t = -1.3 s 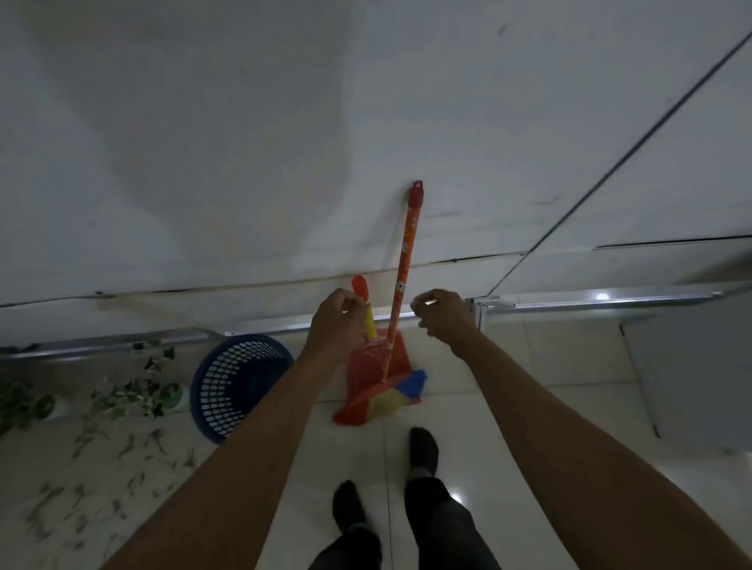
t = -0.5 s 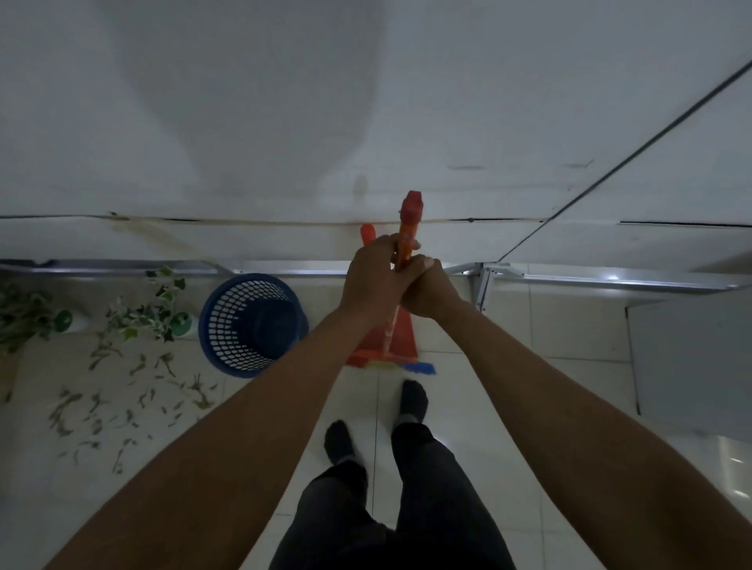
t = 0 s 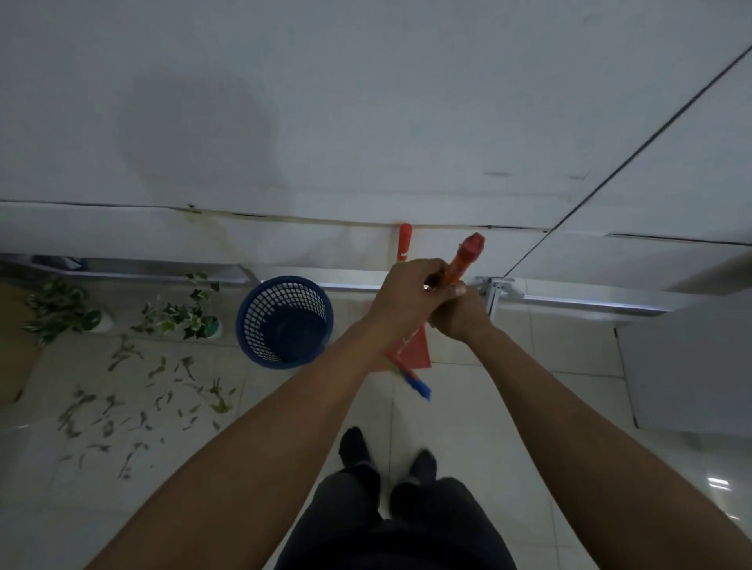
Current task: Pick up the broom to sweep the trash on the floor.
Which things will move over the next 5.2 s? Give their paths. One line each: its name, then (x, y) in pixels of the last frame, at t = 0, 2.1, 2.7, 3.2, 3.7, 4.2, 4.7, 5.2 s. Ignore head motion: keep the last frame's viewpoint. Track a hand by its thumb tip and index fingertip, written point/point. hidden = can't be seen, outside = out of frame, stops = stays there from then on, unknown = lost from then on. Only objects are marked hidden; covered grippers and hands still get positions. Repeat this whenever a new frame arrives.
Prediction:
orange broom with multicolored bristles: (447, 282) outside outside outside outside outside outside outside
dry leaf scraps: (141, 403) (141, 403) outside outside outside outside outside outside
left hand: (463, 286)/(455, 284) outside outside outside outside outside outside outside
right hand: (429, 299)/(429, 302) outside outside outside outside outside outside outside

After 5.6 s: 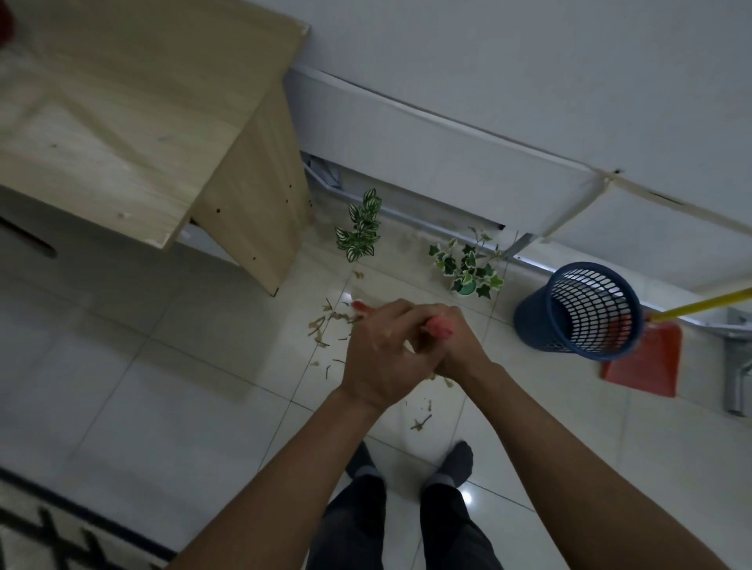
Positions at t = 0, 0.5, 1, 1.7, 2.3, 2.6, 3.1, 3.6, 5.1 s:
orange broom with multicolored bristles: (435, 327) (389, 335) (406, 337) (453, 376) (251, 328) (260, 353) (322, 396) (302, 392) (382, 466)
dry leaf scraps: (333, 329) (322, 322) (304, 340) (405, 458) (300, 327) (311, 331) (337, 360) (340, 359) (381, 408)
left hand: (443, 324)/(437, 313) (394, 331)/(389, 317) (413, 339)/(410, 326) (449, 393)/(456, 374) (281, 333)/(298, 346) (283, 352)/(291, 370) (344, 408)/(354, 418) (323, 415)/(327, 419) (420, 477)/(411, 483)
right hand: (418, 334)/(421, 338) (380, 329)/(379, 332) (398, 340)/(398, 349) (402, 364)/(402, 371) (279, 367)/(281, 365) (271, 388)/(265, 382) (335, 439)/(327, 426) (308, 439)/(303, 429) (414, 526)/(408, 534)

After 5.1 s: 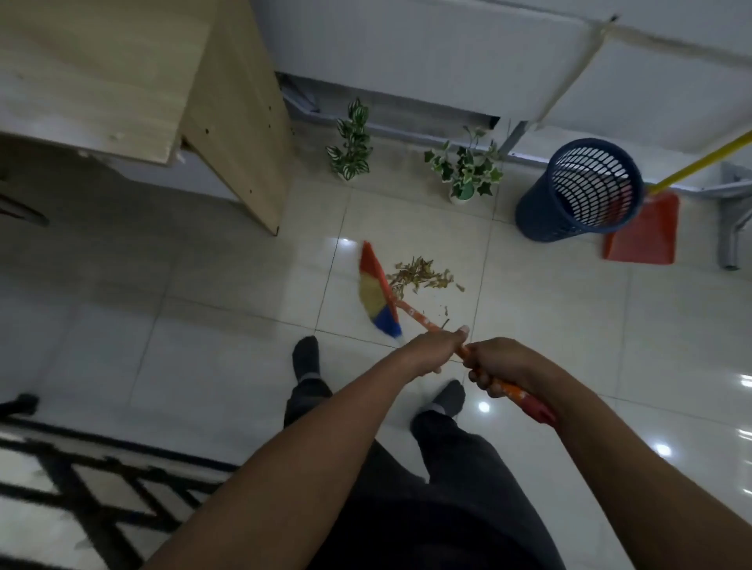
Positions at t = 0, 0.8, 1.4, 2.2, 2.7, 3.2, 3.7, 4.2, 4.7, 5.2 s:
orange broom with multicolored bristles: (431, 327) (478, 356) (522, 327) (558, 295) (483, 302) (478, 289) (458, 282) (455, 279) (492, 278) (565, 323)
dry leaf scraps: (421, 277) (477, 296) (498, 287) (482, 251) (452, 235) (439, 231) (430, 231) (424, 234) (409, 271) (409, 271)
left hand: (469, 325)/(457, 341) (538, 349)/(528, 377) (573, 327)/(569, 357) (584, 312)/(573, 316) (499, 319)/(501, 326) (480, 317)/(485, 317) (465, 314)/(466, 314) (455, 307)/(460, 306) (489, 299)/(494, 288) (553, 320)/(557, 316)
right hand: (470, 365)/(466, 372) (564, 402)/(551, 405) (592, 379)/(575, 377) (572, 340)/(566, 338) (485, 338)/(482, 342) (475, 341)/(464, 335) (461, 330)/(454, 332) (460, 326)/(465, 308) (498, 318)/(488, 308) (574, 339)/(566, 343)

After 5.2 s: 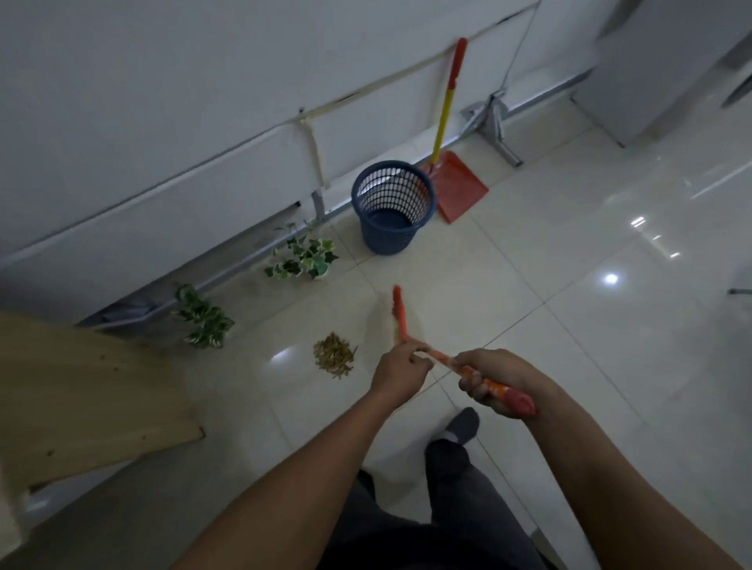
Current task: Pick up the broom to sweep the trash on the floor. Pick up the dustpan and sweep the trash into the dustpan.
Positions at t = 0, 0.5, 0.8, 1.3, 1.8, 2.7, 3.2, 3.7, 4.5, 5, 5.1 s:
orange broom with multicolored bristles: (439, 356) (585, 271) (658, 207) (640, 93) (606, 54) (577, 25) (612, 34) (685, 62) (635, 192) (543, 297) (522, 300)
red dustpan with yellow handle: (450, 182) (450, 182) (450, 182) (450, 182) (450, 182) (451, 179) (486, 172) (530, 191) (482, 310) (418, 379) (406, 383)
left hand: (430, 361)/(433, 351) (532, 279)/(533, 275) (583, 199)/(583, 200) (547, 96)/(545, 105) (509, 67)/(507, 73) (494, 61)/(483, 59) (548, 57)/(541, 55) (616, 85)/(617, 75) (556, 235)/(554, 237) (474, 369)/(472, 380) (457, 381)/(455, 392)
right hand: (452, 367)/(452, 369) (604, 294)/(603, 296) (677, 230)/(672, 234) (656, 115)/(654, 115) (625, 66)/(621, 71) (573, 25)/(574, 24) (617, 42)/(614, 44) (692, 78)/(689, 79) (644, 194)/(640, 190) (567, 296)/(564, 301) (547, 302)/(547, 307)

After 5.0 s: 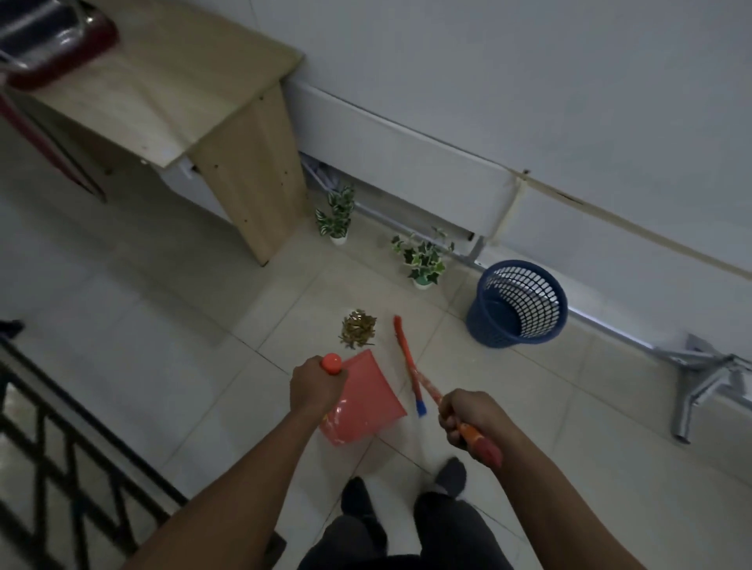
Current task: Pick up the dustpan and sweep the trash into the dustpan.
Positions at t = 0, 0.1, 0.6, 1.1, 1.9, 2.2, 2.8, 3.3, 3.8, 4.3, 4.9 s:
orange broom with multicolored bristles: (434, 393) (421, 375) (390, 288) (362, 299) (336, 303) (330, 305) (291, 343) (311, 312) (315, 360) (320, 326) (354, 345)
red dustpan with yellow handle: (356, 397) (348, 388) (317, 378) (305, 371) (309, 356) (310, 359) (305, 365) (313, 369) (315, 385) (317, 379) (319, 405)
dry leaf scraps: (357, 328) (357, 328) (357, 328) (357, 328) (357, 328) (357, 328) (253, 299) (253, 308) (264, 326) (286, 337) (301, 368)
left hand: (345, 370)/(337, 376) (330, 362)/(322, 367) (287, 340)/(283, 343) (265, 342)/(261, 344) (236, 345)/(234, 352) (234, 351)/(231, 359) (243, 360)/(238, 366) (250, 369)/(244, 385) (261, 391)/(256, 408) (264, 388)/(257, 404) (276, 417)/(269, 434)
right hand: (448, 418)/(441, 416) (432, 401)/(426, 402) (399, 311)/(398, 314) (375, 314)/(374, 319) (342, 326)/(342, 331) (336, 332)/(336, 336) (308, 373)/(306, 376) (331, 344)/(324, 338) (338, 387)/(339, 384) (347, 358)/(346, 344) (382, 373)/(380, 376)

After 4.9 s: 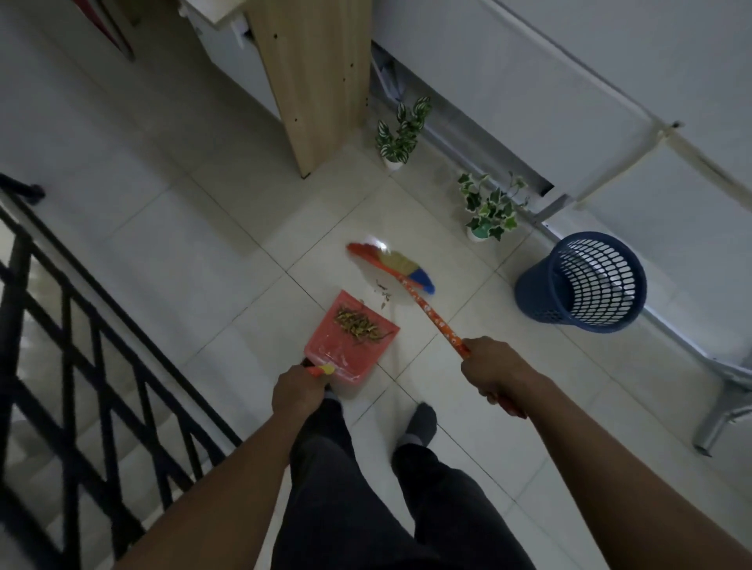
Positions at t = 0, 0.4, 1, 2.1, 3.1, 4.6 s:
orange broom with multicolored bristles: (438, 322) (470, 326) (493, 401) (469, 347) (451, 392) (462, 510)
red dustpan with yellow handle: (348, 346) (377, 366) (380, 368) (370, 369) (372, 415) (369, 461)
dry leaf scraps: (358, 324) (368, 331) (368, 358) (362, 362) (365, 390) (364, 413)
left hand: (325, 374)/(315, 390) (360, 406)/(353, 425) (367, 411)/(355, 429) (359, 431)/(353, 451) (370, 487)/(355, 499) (369, 521)/(358, 532)
right hand: (472, 365)/(464, 365) (509, 367)/(498, 361) (573, 450)/(542, 414) (519, 389)/(501, 371) (498, 444)/(486, 420) outside/(506, 551)

